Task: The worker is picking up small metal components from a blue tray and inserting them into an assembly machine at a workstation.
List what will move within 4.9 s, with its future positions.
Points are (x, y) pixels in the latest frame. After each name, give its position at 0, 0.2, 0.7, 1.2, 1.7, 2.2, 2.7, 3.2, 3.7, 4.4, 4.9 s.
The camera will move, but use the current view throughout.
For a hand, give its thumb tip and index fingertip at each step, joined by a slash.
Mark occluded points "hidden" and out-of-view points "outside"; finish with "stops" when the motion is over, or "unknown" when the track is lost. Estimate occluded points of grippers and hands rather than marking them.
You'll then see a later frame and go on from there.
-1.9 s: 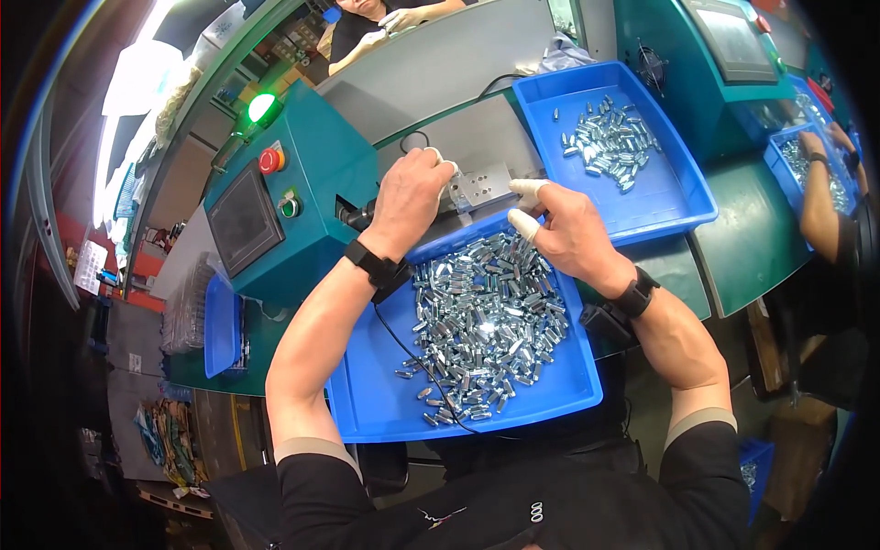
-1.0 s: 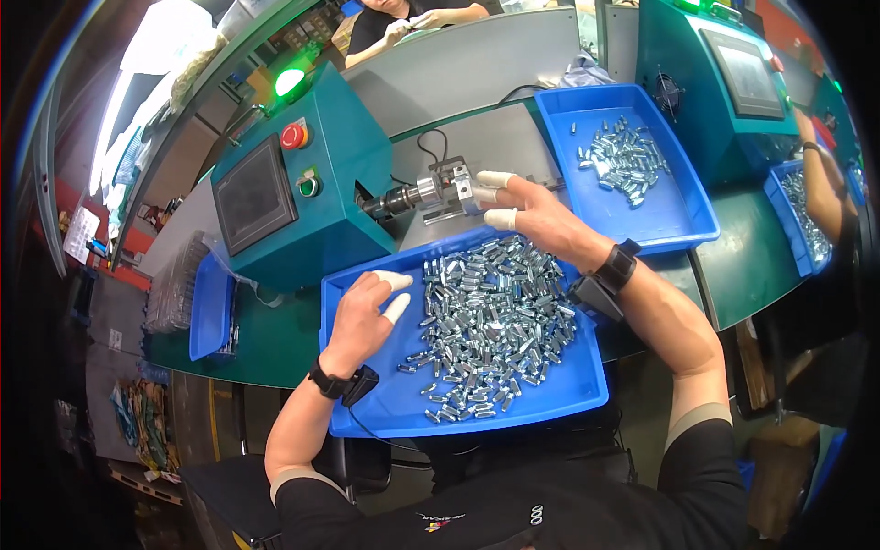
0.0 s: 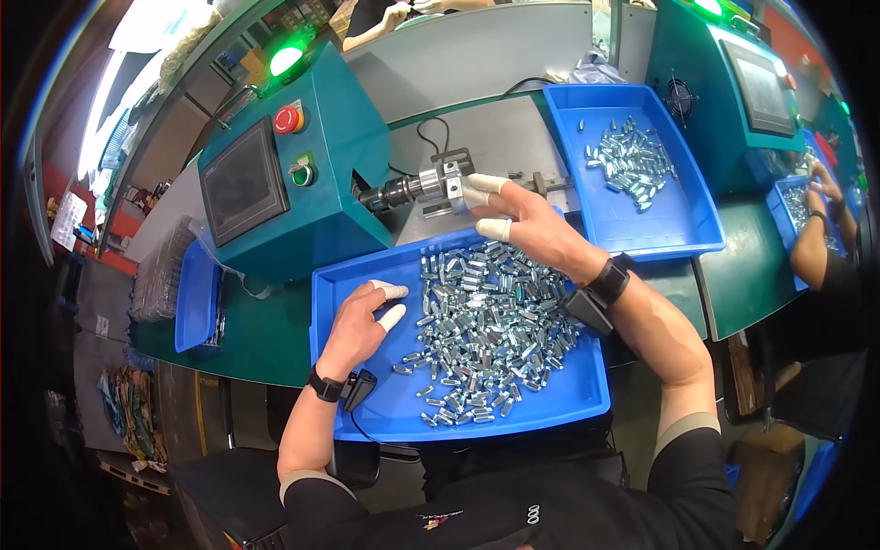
sliding metal fixture block: (461, 190) (461, 189) (460, 189) (490, 185) (492, 184) (501, 184) (501, 184) (501, 184) (501, 184) (501, 184) (461, 189)
small silver metal component: hidden hidden hidden hidden hidden (430, 329) (431, 254) (481, 169) (481, 167) hidden hidden
left hand: (400, 311)/(404, 293) (401, 312)/(405, 294) (402, 313)/(406, 294) (406, 316)/(409, 298) (413, 328)/(412, 306) (429, 345)/(419, 339) (429, 266)/(427, 251) (473, 171)/(475, 162) (474, 172)/(476, 162) (427, 262)/(432, 247) (405, 298)/(408, 285)
right hand: (482, 223)/(474, 176) (482, 224)/(473, 180) (480, 224)/(469, 181) (491, 190)/(495, 158) (484, 156)/(483, 117) (624, 141)/(628, 114) (599, 196)/(601, 165) (586, 219)/(588, 189) (583, 222)/(585, 194) (536, 216)/(533, 168) (475, 213)/(473, 168)

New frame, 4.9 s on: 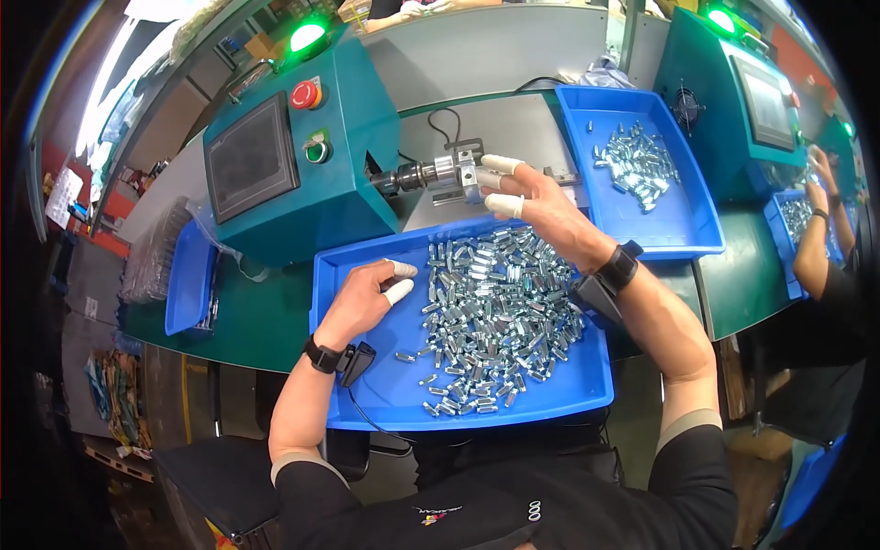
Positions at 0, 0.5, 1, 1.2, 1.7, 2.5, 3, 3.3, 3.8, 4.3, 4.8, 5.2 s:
sliding metal fixture block: (473, 177) (473, 177) (474, 176) (477, 178) (507, 176) (509, 175) (509, 175) (509, 175) (509, 175) (479, 175) stops
small silver metal component: hidden hidden hidden hidden hidden (477, 187) (485, 157) (484, 161) hidden hidden hidden hidden
left hand: (409, 285)/(412, 273) (411, 287)/(414, 275) (412, 288)/(415, 275) (412, 292)/(415, 277) (412, 350)/(411, 332) (472, 200)/(475, 185) (476, 161)/(480, 151) (470, 165)/(478, 154) (464, 187)/(478, 175) (410, 283)/(412, 269) (411, 286)/(414, 272) (411, 290)/(414, 275)
right hand: (489, 201)/(485, 159) (491, 193)/(485, 160) (492, 189)/(486, 159) (489, 175)/(489, 152) (486, 151)/(498, 118) (626, 187)/(632, 164) (617, 199)/(618, 178) (617, 198)/(618, 178) (560, 206)/(558, 166) (494, 199)/(485, 156) (493, 189)/(488, 159) (496, 187)/(495, 159)

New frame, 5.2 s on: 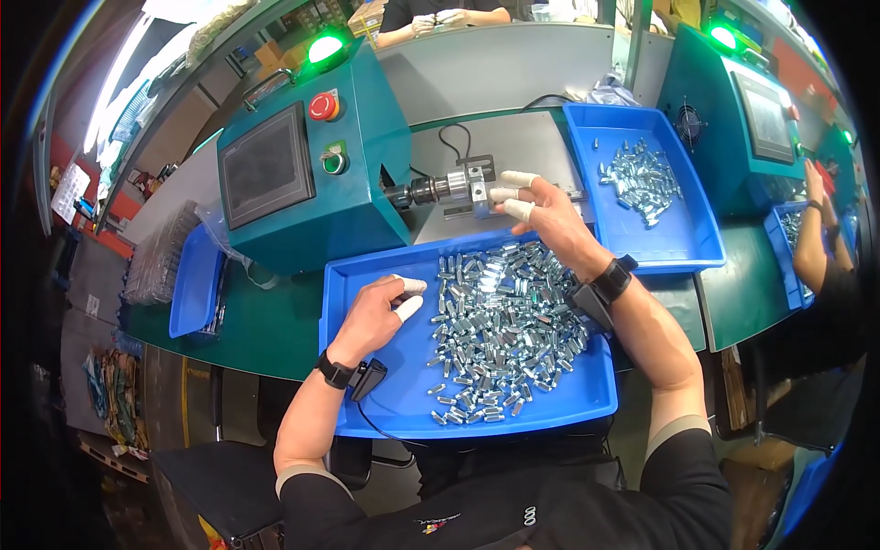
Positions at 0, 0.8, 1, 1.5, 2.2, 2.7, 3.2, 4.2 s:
sliding metal fixture block: (484, 192) (500, 187) (508, 190) (519, 191) (519, 191) (519, 191) (519, 191) (485, 192)
small silver metal component: hidden hidden hidden (440, 306) (483, 219) (495, 175) hidden hidden
left hand: (419, 301)/(422, 286) (420, 301)/(424, 287) (421, 302)/(424, 290) (430, 318)/(434, 297) (471, 230)/(479, 217) (485, 176)/(494, 167) (472, 212)/(485, 199) (427, 303)/(431, 286)
right hand: (505, 203)/(503, 175) (491, 180)/(508, 147) (514, 173)/(518, 139) (613, 196)/(630, 158) (607, 224)/(617, 189) (600, 229)/(609, 196) (590, 227)/(595, 190) (502, 207)/(496, 179)

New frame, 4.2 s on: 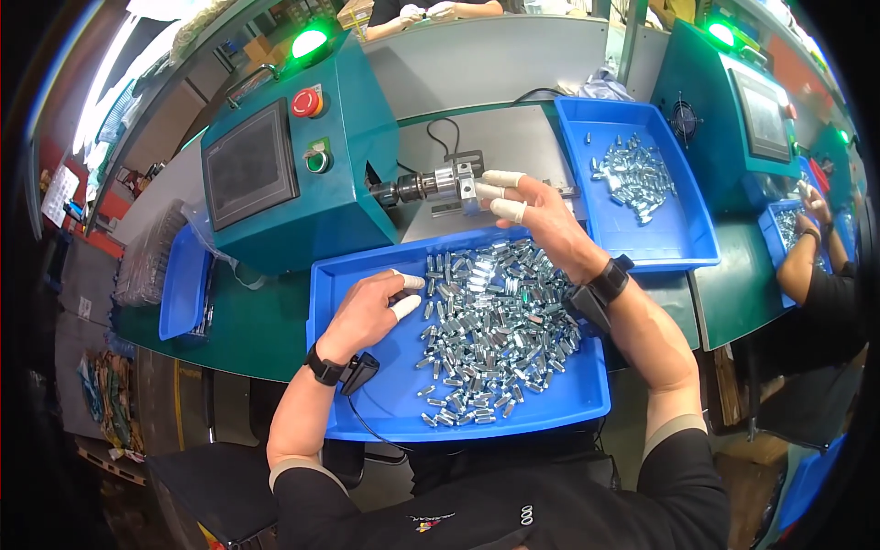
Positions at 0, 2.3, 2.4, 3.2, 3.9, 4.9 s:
sliding metal fixture block: (473, 188) (510, 187) stops
small silver metal component: hidden (401, 291) (400, 291) (488, 173) (478, 171) hidden
left hand: (415, 303)/(419, 285) (400, 300)/(403, 288) (398, 301)/(401, 289) (477, 176)/(484, 164) (468, 174)/(481, 164) (407, 294)/(409, 278)
right hand: (492, 205)/(485, 175) (598, 215)/(604, 180) (599, 216)/(605, 180) (591, 228)/(597, 197) (588, 231)/(595, 202) (521, 212)/(515, 164)

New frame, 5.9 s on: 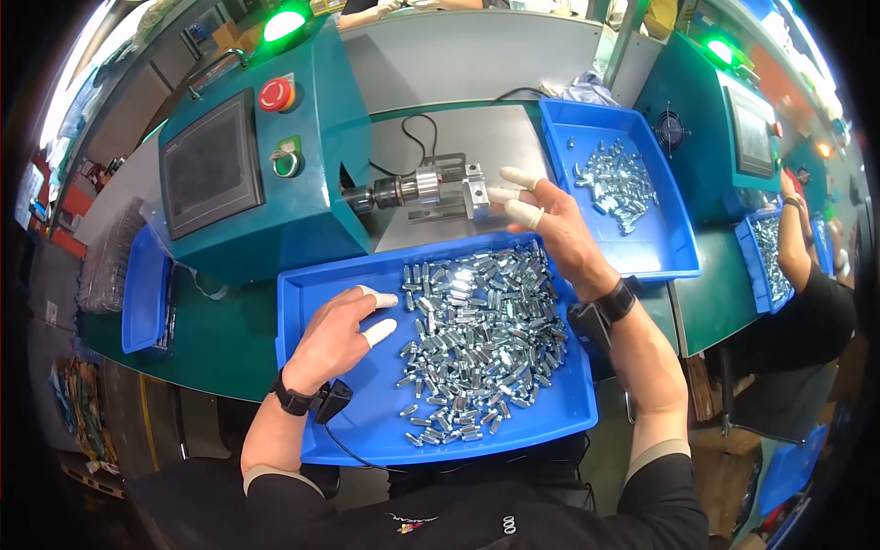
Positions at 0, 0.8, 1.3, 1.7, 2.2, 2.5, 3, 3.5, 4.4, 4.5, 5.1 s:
sliding metal fixture block: (484, 194) (460, 198) (469, 197) (478, 195) (500, 196) stops
small silver metal component: hidden hidden hidden hidden hidden hidden hidden (404, 296) (391, 321) (387, 317) (480, 181)
left hand: (389, 328)/(391, 302) (387, 319)/(390, 298) (390, 320)/(392, 299) (395, 317)/(395, 296) (397, 317)/(396, 296) (398, 304)/(402, 273) (403, 311)/(407, 291) (396, 300)/(399, 287) (388, 323)/(387, 312) (386, 325)/(385, 314) (466, 183)/(471, 172)
right hand: (505, 205)/(502, 175) (488, 224)/(483, 183) (476, 204)/(478, 172) (471, 183)/(481, 137) (592, 185)/(611, 146) (596, 249)/(605, 217) (591, 250)/(597, 226) (593, 245)/(597, 224) (572, 209)/(562, 196) (569, 208)/(559, 197) (547, 208)/(536, 196)

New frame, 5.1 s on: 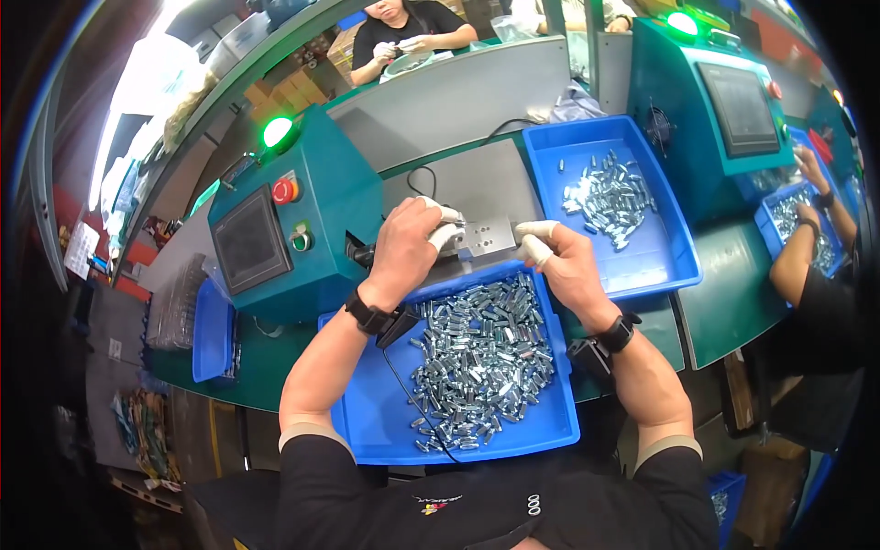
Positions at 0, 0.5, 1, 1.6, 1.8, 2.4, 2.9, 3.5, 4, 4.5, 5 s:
sliding metal fixture block: (485, 236) (485, 236) (471, 235) (447, 242) (450, 241) (454, 244) (484, 231) (470, 230) (488, 233) stops
small silver metal component: hidden hidden hidden hidden hidden (425, 347) (419, 340) (416, 332) (422, 288) (462, 222) (460, 220)
left hand: (449, 231)/(451, 221) (447, 228)/(454, 218) (416, 292)/(422, 278) (409, 331)/(411, 316) (411, 336)/(415, 321) (416, 355)/(419, 338) (415, 348)/(413, 337) (414, 339)/(414, 330) (416, 294)/(414, 284) (455, 225)/(462, 216) (447, 230)/(457, 222)
right hand: (525, 241)/(517, 230) (522, 244)/(513, 232) (491, 259)/(490, 216) (461, 274)/(457, 230) (465, 273)/(462, 230) (468, 273)/(466, 226) (480, 234)/(492, 195) (461, 213)/(467, 179) (568, 251)/(579, 216) (556, 276)/(560, 251) (557, 274)/(561, 252)

